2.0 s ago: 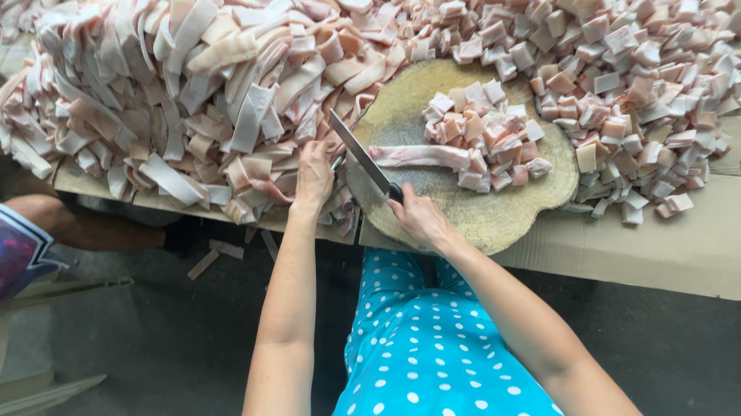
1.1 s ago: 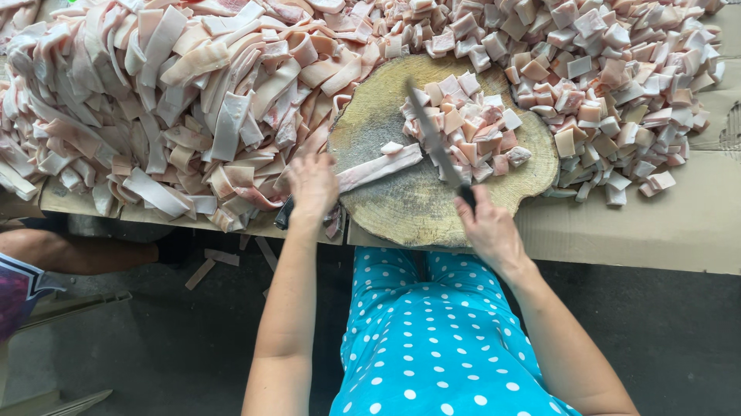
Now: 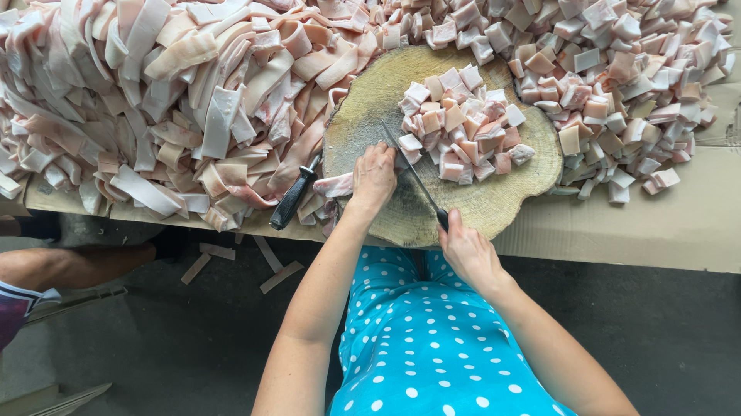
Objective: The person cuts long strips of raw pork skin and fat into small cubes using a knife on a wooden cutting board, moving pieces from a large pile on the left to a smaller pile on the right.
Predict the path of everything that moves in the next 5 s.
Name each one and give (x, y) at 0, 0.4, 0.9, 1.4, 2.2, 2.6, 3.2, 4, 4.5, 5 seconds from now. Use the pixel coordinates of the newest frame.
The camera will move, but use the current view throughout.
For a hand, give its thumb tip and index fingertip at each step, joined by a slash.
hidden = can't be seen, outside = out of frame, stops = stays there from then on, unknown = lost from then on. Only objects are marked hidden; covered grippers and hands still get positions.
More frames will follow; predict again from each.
large knife with dark handle: (419, 183) (397, 147) (426, 150) (428, 164) (431, 194) (399, 154) (426, 133) (416, 168) (419, 187) (390, 151)
left hand: (394, 168)/(393, 154) (397, 172)/(396, 153) (412, 168)/(407, 147) (405, 186)/(403, 164) (387, 162)/(391, 157) (387, 165)/(391, 157) (386, 175)/(383, 152) (387, 189)/(392, 169) (378, 157)/(379, 148) (377, 161)/(382, 157)
right hand: (439, 229)/(453, 220) (421, 190)/(432, 183) (449, 194)/(464, 182) (450, 211)/(464, 200) (457, 241)/(471, 231) (426, 199)/(438, 185) (443, 177)/(455, 165) (441, 212)/(455, 202) (446, 237)/(461, 228) (417, 197)/(429, 184)

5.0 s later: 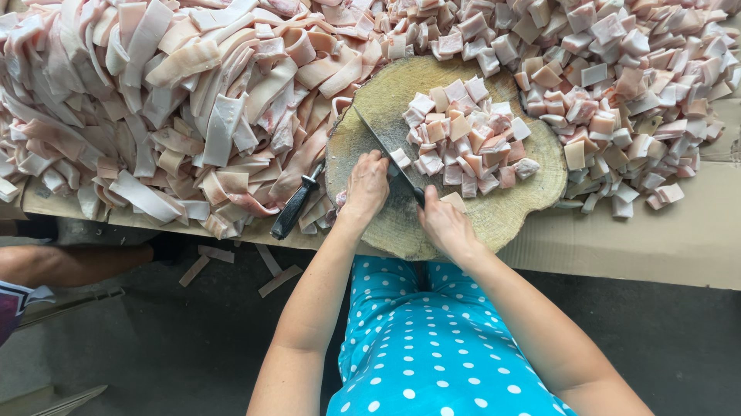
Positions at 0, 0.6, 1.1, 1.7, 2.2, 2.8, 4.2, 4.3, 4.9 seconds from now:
large knife with dark handle: (394, 161) (409, 143) (395, 184) (367, 141) (436, 130) (415, 161) (412, 154) (405, 166) (392, 177)
long pink-white pork skin strip: (362, 184) (368, 177) (362, 181) (356, 182) (378, 186) (391, 156) (378, 163) stops
left hand: (380, 171)/(385, 167) (382, 184)/(372, 155) (371, 173)/(373, 171) (380, 184)/(374, 168) (366, 191)/(385, 170) (380, 155)/(382, 147) (351, 137)/(355, 124) (364, 153)/(361, 139) (373, 161)/(375, 162)
right hand: (420, 207)/(432, 195) (428, 192)/(443, 180) (421, 231)/(433, 218) (392, 183)/(405, 172) (450, 175)/(468, 162) (436, 208)/(452, 200) (429, 203)/(445, 193) (426, 213)/(443, 205) (417, 224)/(431, 214)

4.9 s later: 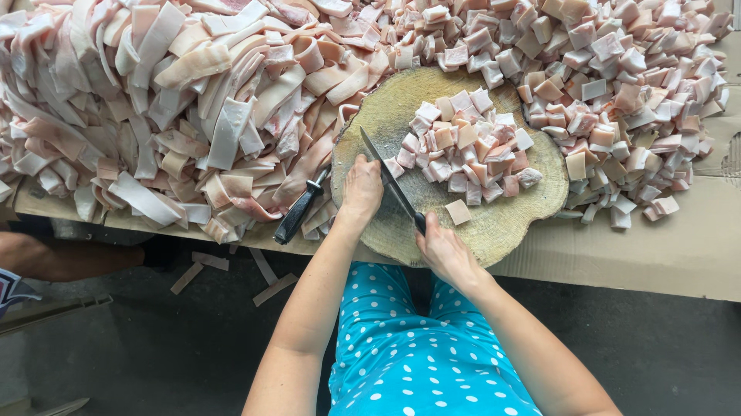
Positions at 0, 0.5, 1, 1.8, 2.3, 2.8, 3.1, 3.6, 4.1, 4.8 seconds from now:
large knife with dark handle: (394, 185) (368, 144) (460, 144) (421, 170) (421, 173) (402, 196) (375, 164) (390, 174) (423, 168) (392, 197)
short pink pork skin strip: hidden hidden hidden (323, 149) (378, 170) (371, 169) (368, 172) (363, 166) (377, 164) (373, 168)
left hand: (374, 169)/(376, 171) (374, 174)/(376, 167) (384, 151)/(394, 116) (315, 138)/(328, 143) (379, 183)/(369, 157) (370, 175)/(370, 172) (370, 176)/(370, 175) (361, 166)/(361, 156) (361, 154)/(355, 131) (367, 165)/(365, 160)
right hand: (418, 232)/(431, 222) (391, 189)/(404, 178) (461, 192)/(475, 189) (438, 215)/(455, 211) (438, 216)/(452, 213) (424, 238)/(441, 231) (400, 203)/(415, 196) (415, 214)/(429, 204) (437, 216)/(451, 210) (413, 250)/(427, 244)

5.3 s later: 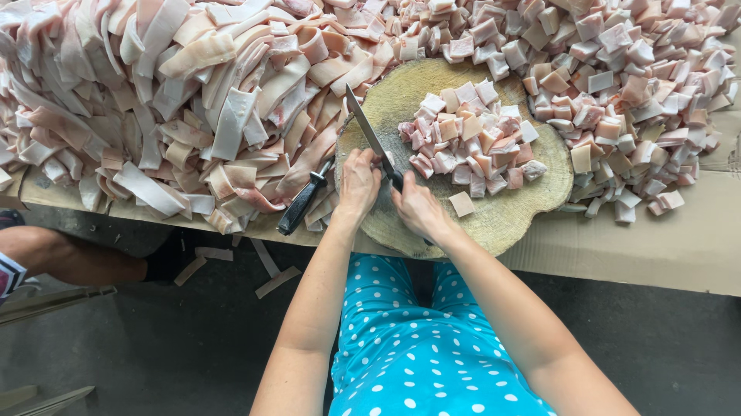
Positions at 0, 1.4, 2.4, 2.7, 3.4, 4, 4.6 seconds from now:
large knife with dark handle: (375, 143) (408, 149) (464, 131) (450, 146) (430, 159) (430, 150) (427, 172)
wide white pork skin strip: hidden hidden (393, 153) (402, 156) (391, 161) (379, 162) (390, 158)
small heap of pork skin cubes: (474, 138) (487, 132) (503, 122) stops
left hand: (374, 169)/(376, 159) (359, 121)/(360, 110) (404, 136)/(410, 137) (413, 152)/(407, 132) (416, 146)/(413, 151) (404, 154)/(404, 137) (408, 158)/(400, 146)
right hand: (393, 190)/(407, 185) (429, 193)/(442, 189) (475, 173)/(493, 161) (466, 194)/(480, 184) (449, 207)/(463, 200) (445, 191)/(459, 184) (447, 222)/(463, 213)

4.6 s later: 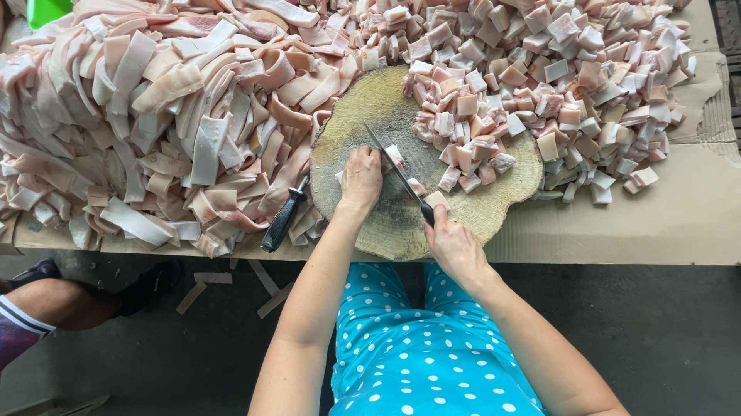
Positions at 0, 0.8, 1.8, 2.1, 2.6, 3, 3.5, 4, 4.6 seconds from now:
large knife with dark handle: (401, 177) (385, 148) (392, 170) (373, 137) (390, 144) (384, 183) (367, 163) (371, 149) (382, 185)
wide white pork skin strip: (367, 166) (363, 168) (364, 168) (364, 166) (361, 157) (362, 171) (356, 176) (367, 170) (364, 162)
left hand: (384, 165)/(376, 154) (375, 167)/(372, 154) (369, 163)/(374, 154) (370, 167)/(377, 157) (363, 170)/(354, 138) (358, 175)/(359, 161) (356, 176)/(364, 166) (360, 182)/(356, 154) (356, 170)/(357, 157)
right hand: (424, 224)/(439, 214) (407, 193)/(421, 182) (413, 212)/(427, 203) (395, 180)/(411, 169) (409, 185)/(423, 181) (404, 229)/(419, 223) (392, 208)/(407, 191) (391, 189)/(404, 180) (407, 237)/(422, 229)

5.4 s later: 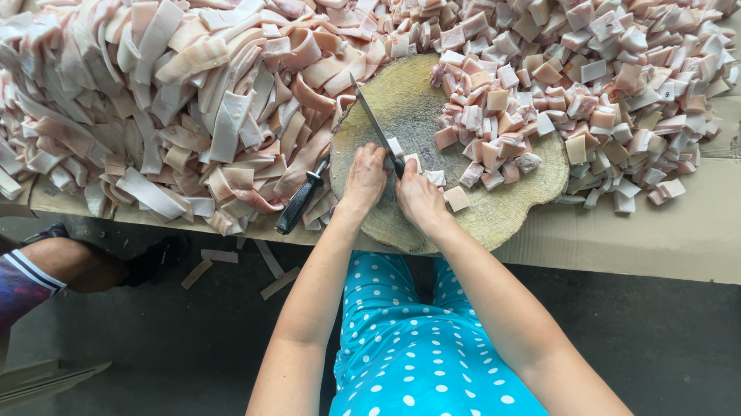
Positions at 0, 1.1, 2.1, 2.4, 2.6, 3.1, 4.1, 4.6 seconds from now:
large knife with dark handle: (381, 135) (463, 125) (436, 149) (432, 152) (433, 149) (441, 160) (407, 160) (395, 162)
narrow pale pork skin strip: hidden hidden hidden hidden (335, 72) (397, 172) (377, 172) (370, 177)
left hand: (383, 171)/(386, 154) (427, 131)/(413, 83) (345, 93)/(344, 80) (347, 93)/(348, 88) (343, 70)/(341, 78) (384, 156)/(373, 180) (393, 165)/(395, 156) (385, 169)/(387, 156)
right hand: (399, 180)/(414, 172) (470, 179)/(486, 172) (452, 190)/(465, 184) (449, 196)/(462, 192) (450, 196)/(463, 191) (451, 201)/(462, 200) (429, 207)/(442, 198) (416, 202)/(429, 191)

